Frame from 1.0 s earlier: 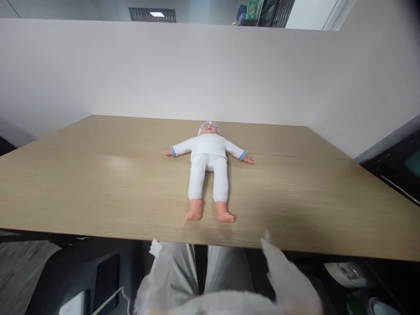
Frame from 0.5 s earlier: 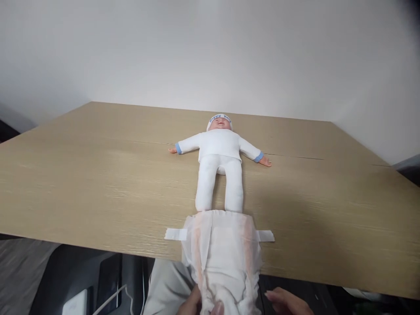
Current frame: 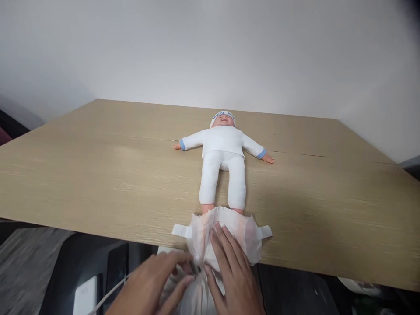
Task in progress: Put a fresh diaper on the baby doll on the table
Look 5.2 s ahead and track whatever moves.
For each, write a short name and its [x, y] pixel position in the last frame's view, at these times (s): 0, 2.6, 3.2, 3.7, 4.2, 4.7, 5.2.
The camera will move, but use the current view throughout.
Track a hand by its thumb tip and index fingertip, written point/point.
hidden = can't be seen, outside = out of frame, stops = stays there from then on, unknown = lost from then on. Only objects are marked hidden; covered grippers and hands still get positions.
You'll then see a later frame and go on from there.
baby doll in white outfit: [223, 151] [221, 139] [221, 148] stops
white disposable diaper: [213, 258] hidden [221, 185] [221, 185] [221, 185] [219, 184] [223, 160]

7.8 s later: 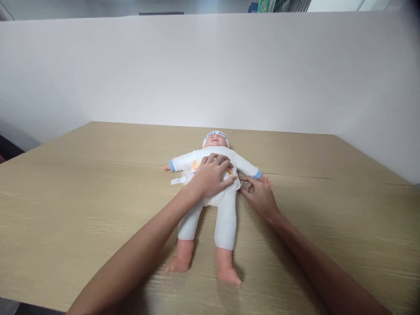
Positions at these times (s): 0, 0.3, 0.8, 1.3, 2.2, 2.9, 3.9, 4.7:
left hand: [237, 177]/[234, 170] [239, 184]/[235, 171] [238, 186]/[234, 171] [238, 186]/[234, 172] [235, 188]/[236, 161] [237, 187]/[234, 160] [182, 181]/[174, 182] [189, 167]/[187, 173]
right hand: [239, 185]/[239, 182] [238, 185]/[244, 185] [238, 186]/[242, 180] [240, 181]/[242, 186] [234, 172]/[241, 181] [230, 191]/[228, 173] [191, 177]/[193, 170] [188, 178]/[190, 160]

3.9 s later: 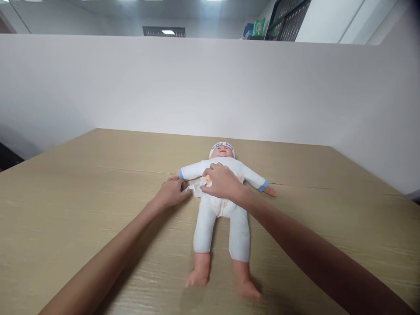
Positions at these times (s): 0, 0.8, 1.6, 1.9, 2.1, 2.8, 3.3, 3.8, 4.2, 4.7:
left hand: [192, 190]/[184, 191] [202, 177]/[199, 182] [190, 183]/[187, 189] [197, 180]/[194, 186] [204, 181]/[203, 185] [217, 172]/[209, 182] [222, 178]/[205, 182] [224, 178]/[205, 180] [223, 217]/[218, 219] [223, 212]/[210, 214]
right hand: [201, 186]/[203, 179] [200, 188]/[200, 170] [204, 186]/[198, 189] [203, 193]/[205, 190] [203, 194]/[196, 176] [231, 179]/[227, 174] [234, 175]/[235, 173] [235, 176]/[234, 171] [237, 231]/[234, 235] [231, 215]/[234, 223]

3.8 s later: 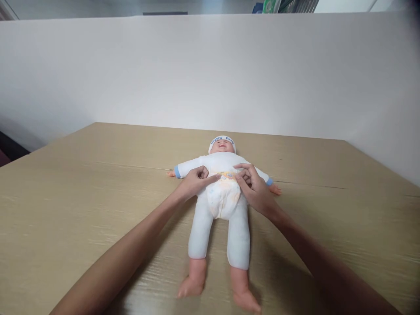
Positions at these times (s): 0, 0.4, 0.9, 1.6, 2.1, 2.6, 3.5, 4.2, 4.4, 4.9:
white disposable diaper: [223, 193] [225, 195] [223, 195] [223, 196] [222, 200] stops
left hand: [223, 176]/[202, 178] [220, 220]/[215, 222] [221, 213]/[207, 215] [217, 213]/[207, 213] [216, 216]/[204, 206] [216, 217]/[206, 212] [217, 215]/[215, 211] [220, 216]/[219, 214] [219, 215]/[217, 211] [219, 209]/[218, 210]
right hand: [235, 175]/[235, 169] [235, 238]/[231, 241] [230, 216]/[233, 225] [226, 222]/[230, 215] [230, 219]/[237, 216] [230, 221]/[234, 222] [229, 218]/[235, 225] [230, 216]/[237, 226] [230, 217]/[238, 223] [230, 215]/[232, 217]

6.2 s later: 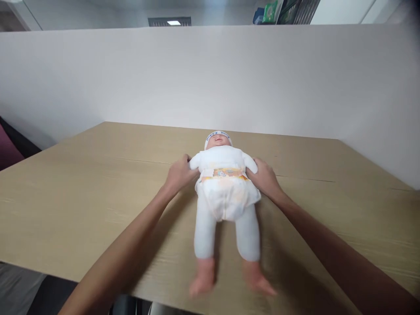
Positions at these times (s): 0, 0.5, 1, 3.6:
baby doll in white outfit: [223, 178] outside outside outside
white disposable diaper: [227, 193] [244, 301] outside hidden
right hand: [247, 168]/[246, 165] outside outside unknown

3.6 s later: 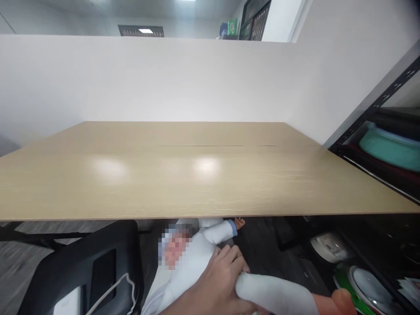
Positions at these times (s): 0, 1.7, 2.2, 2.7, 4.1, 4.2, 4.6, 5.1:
baby doll in white outfit: [207, 280] [197, 301] [196, 305] [228, 310] [201, 159] [200, 157] [199, 149] [200, 147]
left hand: outside/[246, 277] [241, 313]/outside unknown

